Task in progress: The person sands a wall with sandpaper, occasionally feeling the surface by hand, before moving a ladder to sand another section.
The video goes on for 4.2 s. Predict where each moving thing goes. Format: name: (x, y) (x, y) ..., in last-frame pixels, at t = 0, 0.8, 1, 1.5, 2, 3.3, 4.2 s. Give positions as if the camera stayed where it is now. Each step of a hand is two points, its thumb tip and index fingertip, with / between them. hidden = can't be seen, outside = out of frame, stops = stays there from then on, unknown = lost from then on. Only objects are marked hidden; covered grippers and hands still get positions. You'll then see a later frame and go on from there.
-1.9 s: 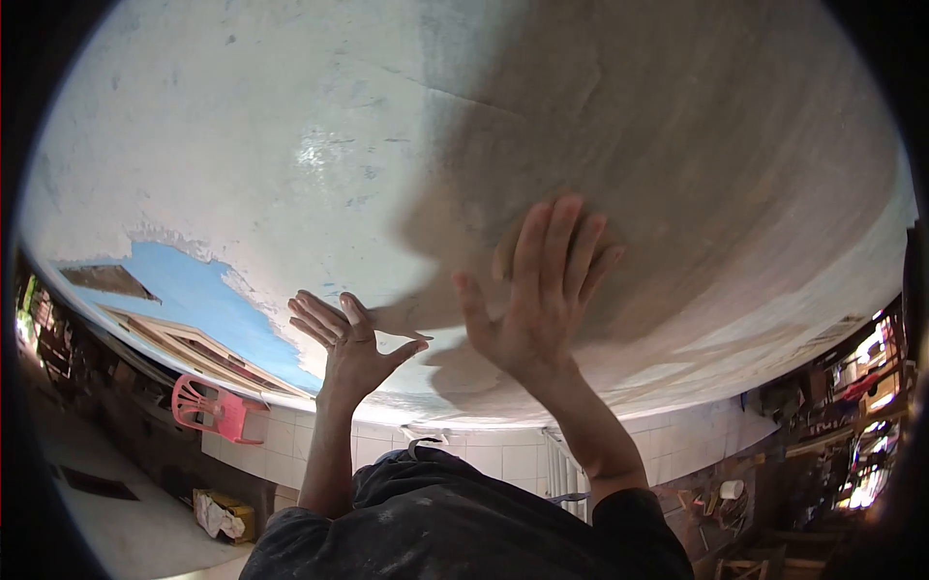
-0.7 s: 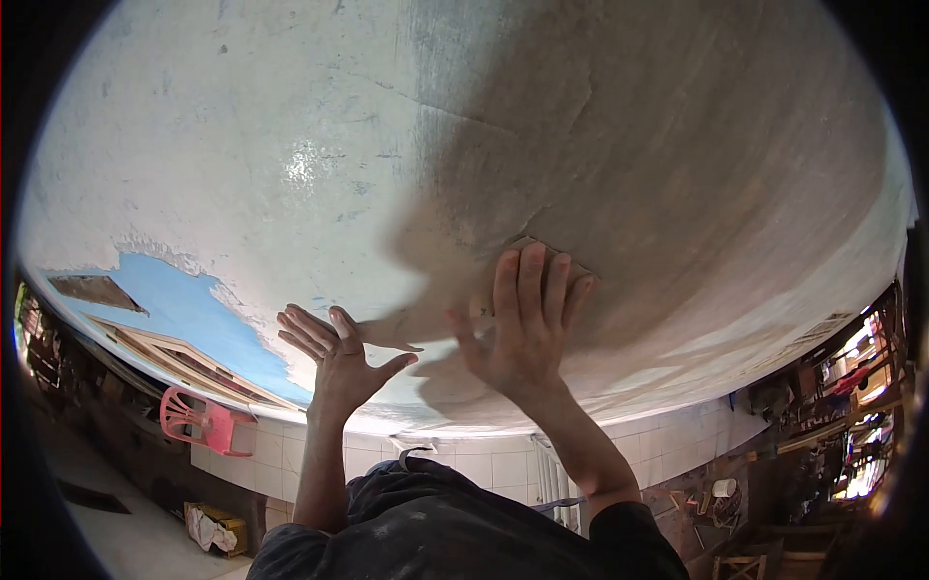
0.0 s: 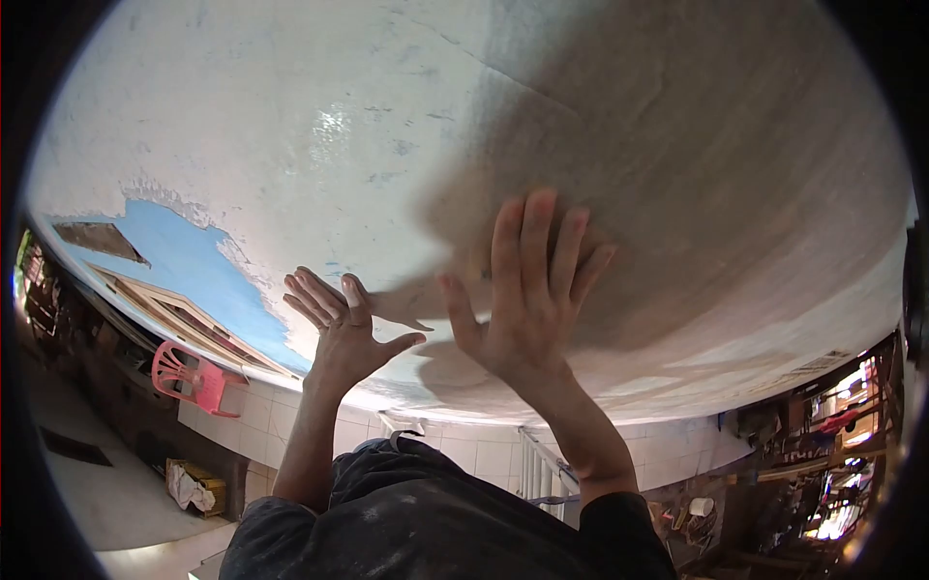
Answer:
brown sandpaper sheet: (543, 255) (529, 270) (513, 226) (533, 174) (510, 217) (525, 235) (503, 411)
left hand: (417, 338)/(341, 268) (418, 339)/(342, 270) (417, 346)/(341, 270) (418, 340)/(343, 265) (416, 344)/(339, 270) (417, 342)/(330, 274) (450, 408)/(440, 372)
right hand: (450, 275)/(498, 204) (445, 294)/(474, 227) (421, 258)/(454, 174) (420, 209)/(471, 118) (407, 260)/(463, 170) (473, 263)/(494, 203) (511, 410)/(503, 400)

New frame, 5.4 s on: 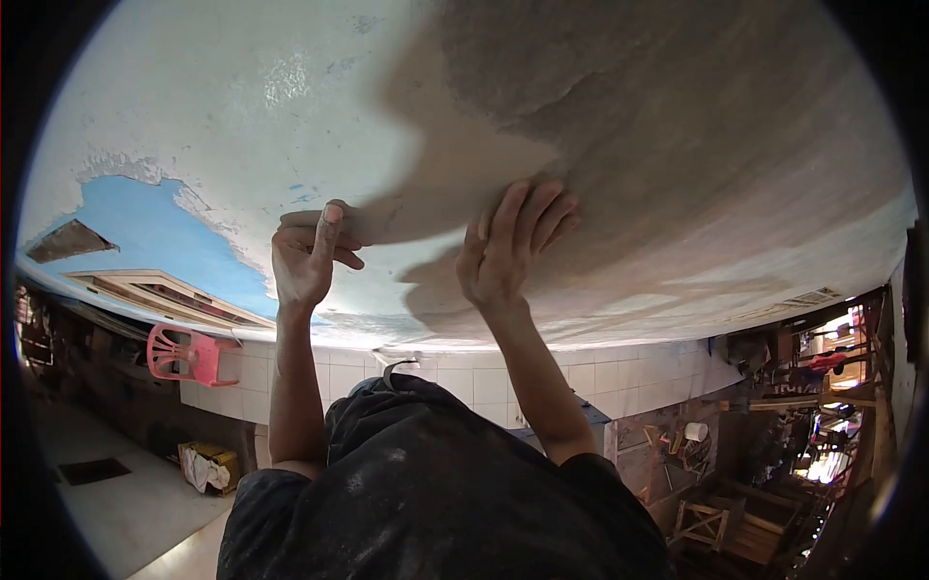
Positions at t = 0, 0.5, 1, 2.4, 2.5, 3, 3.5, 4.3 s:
brown sandpaper sheet: (523, 220) (525, 206) (530, 202) (517, 206) (525, 199) (574, 160) (529, 203) (544, 198)
left hand: (339, 203)/(351, 239) (334, 204)/(351, 245) (330, 201)/(352, 243) (330, 203)/(352, 245) (330, 205)/(352, 247) (329, 207)/(353, 247) (323, 205)/(351, 246) (287, 210)/(349, 245)
right hand: (473, 218)/(512, 180) (476, 216)/(521, 170) (465, 210)/(520, 158) (461, 217)/(487, 171) (474, 209)/(492, 160) (517, 185)/(570, 131) (459, 223)/(523, 166) (461, 217)/(525, 150)

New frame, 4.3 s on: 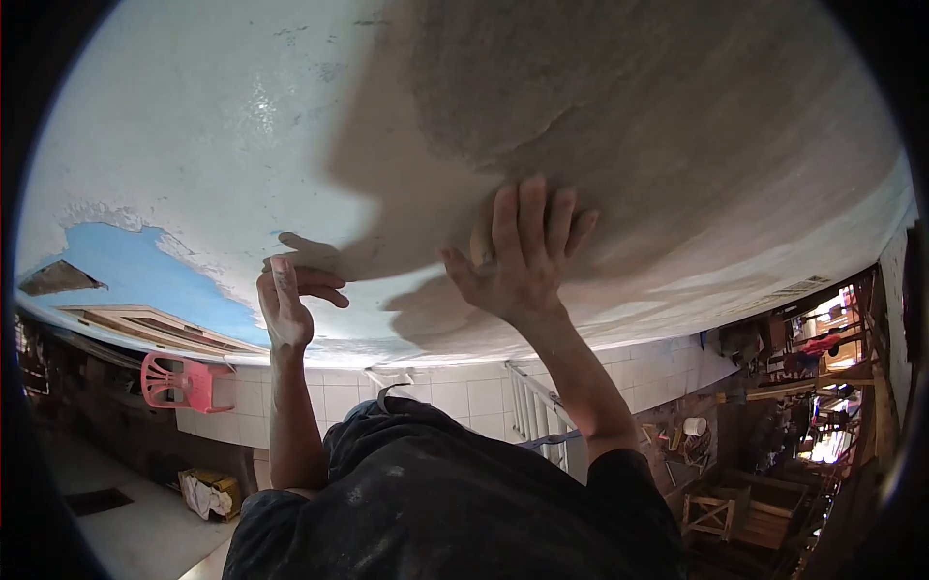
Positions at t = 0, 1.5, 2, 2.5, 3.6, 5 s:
brown sandpaper sheet: (525, 229) (543, 223) (520, 247) (496, 259) (489, 279) (436, 232)
left hand: (269, 253)/(334, 282) (271, 254)/(334, 282) (270, 257)/(334, 281) (267, 253)/(334, 281) (354, 269)/(360, 273) (433, 277)/(477, 228)
right hand: (443, 251)/(504, 182) (496, 239)/(508, 187) (476, 257)/(497, 211) (452, 274)/(477, 236) (457, 304)/(468, 269) (460, 266)/(467, 229)

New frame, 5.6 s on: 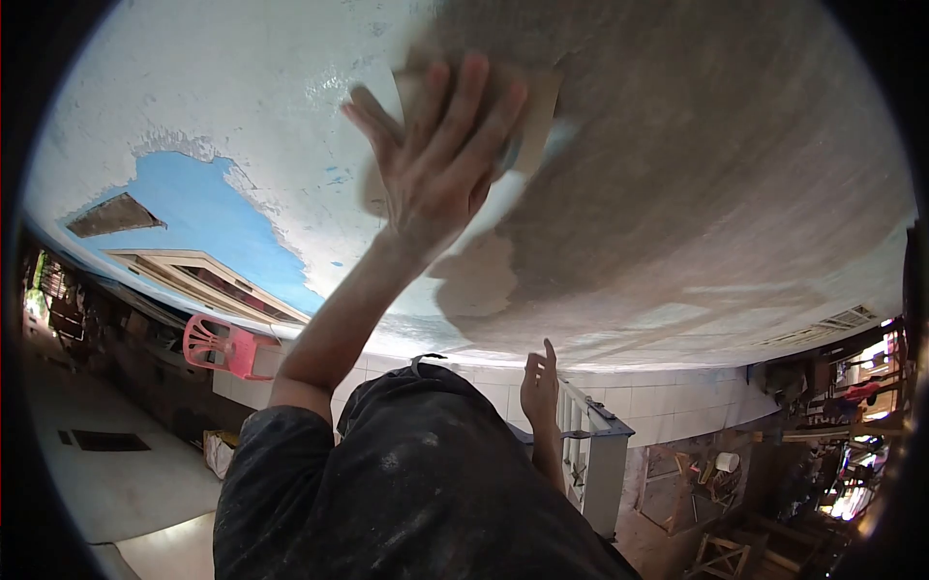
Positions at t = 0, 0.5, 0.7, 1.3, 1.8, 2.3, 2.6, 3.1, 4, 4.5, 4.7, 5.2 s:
brown sandpaper sheet: (479, 119) (473, 124) (472, 162) (468, 178) (467, 182) (464, 181) (470, 154) (478, 170) (508, 140) (507, 153) (491, 167) (489, 165)
left hand: (504, 150)/(520, 100) (511, 149)/(519, 101) (498, 173)/(515, 135) (501, 197)/(505, 160) (506, 196)/(505, 158) (497, 202)/(502, 158) (508, 184)/(496, 123) (493, 191)/(504, 137) (522, 179)/(537, 124) (527, 183)/(539, 132) (516, 190)/(541, 148) (514, 194)/(526, 148)
right hand: (533, 358)/(546, 341) (541, 400)/(556, 385) (542, 396)/(554, 383) (541, 394)/(551, 384) (542, 395)/(549, 386) (543, 395)/(548, 388) (542, 394)/(548, 386) (543, 394)/(549, 386) (542, 395)/(547, 387) (542, 395)/(549, 387) (539, 396)/(548, 388) (536, 346)/(543, 327)

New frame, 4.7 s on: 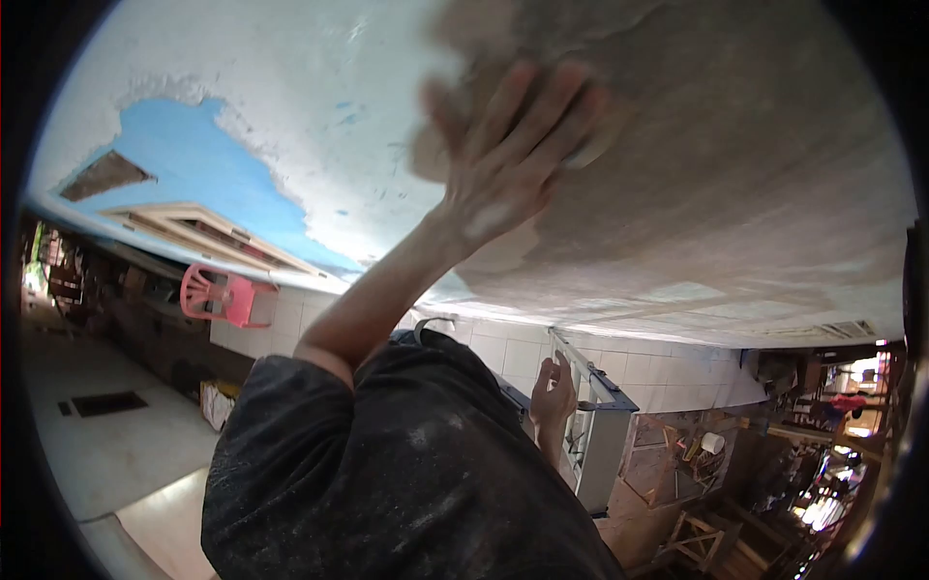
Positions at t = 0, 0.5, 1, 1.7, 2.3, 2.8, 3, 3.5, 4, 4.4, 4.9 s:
brown sandpaper sheet: (534, 116) (534, 114) (537, 110) (552, 102) (568, 54) (543, 120) (543, 130) (555, 70) (576, 36) (558, 97) (549, 108)
left hand: (558, 145)/(599, 103) (556, 149)/(584, 101) (519, 149)/(544, 120) (510, 137)/(537, 105) (550, 149)/(571, 62) (544, 203)/(545, 119) (547, 185)/(551, 118) (550, 140)/(557, 56) (571, 124)/(568, 42) (557, 161)/(549, 80) (557, 167)/(555, 89)
right hand: (549, 364)/(558, 356) (558, 317)/(567, 296) (547, 169)/(543, 108) (510, 163)/(556, 91) (547, 152)/(590, 56) (518, 188)/(545, 111) (520, 184)/(539, 119) (545, 140)/(555, 81) (566, 117)/(587, 43) (559, 155)/(571, 88) (553, 162)/(569, 92)

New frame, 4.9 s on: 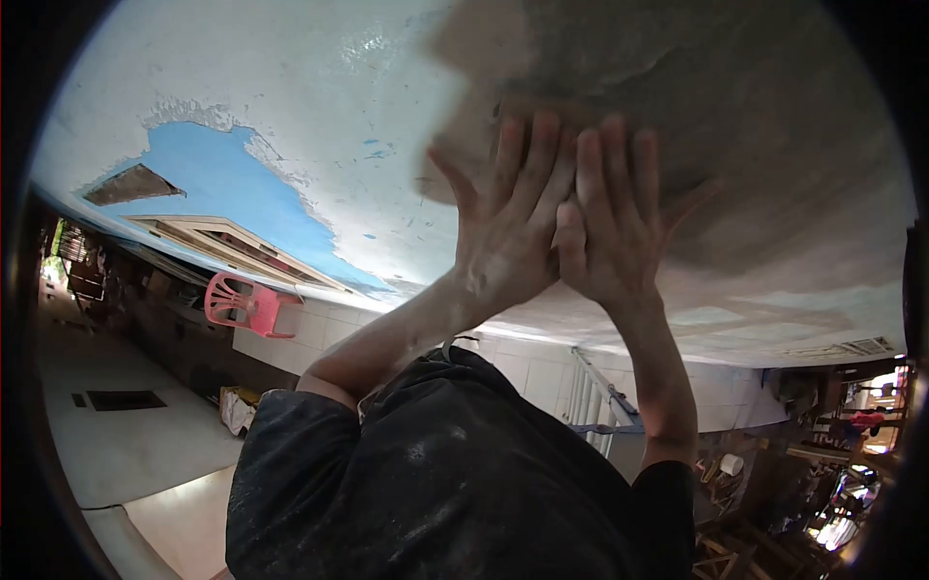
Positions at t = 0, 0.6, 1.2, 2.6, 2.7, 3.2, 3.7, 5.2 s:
brown sandpaper sheet: (569, 148) (584, 118) (557, 159) (552, 157) (565, 127) (572, 112) (568, 114) (545, 152)
left hand: (577, 204)/(575, 129) (586, 182)/(585, 105) (558, 217)/(550, 150) (552, 215)/(537, 142) (576, 195)/(559, 105) (572, 200)/(556, 113) (571, 195)/(554, 108) (555, 210)/(539, 130)
right hand: (573, 203)/(588, 132) (567, 191)/(586, 123) (550, 227)/(569, 163) (545, 222)/(562, 152) (560, 196)/(580, 119) (559, 199)/(579, 123) (555, 198)/(574, 124) unknown

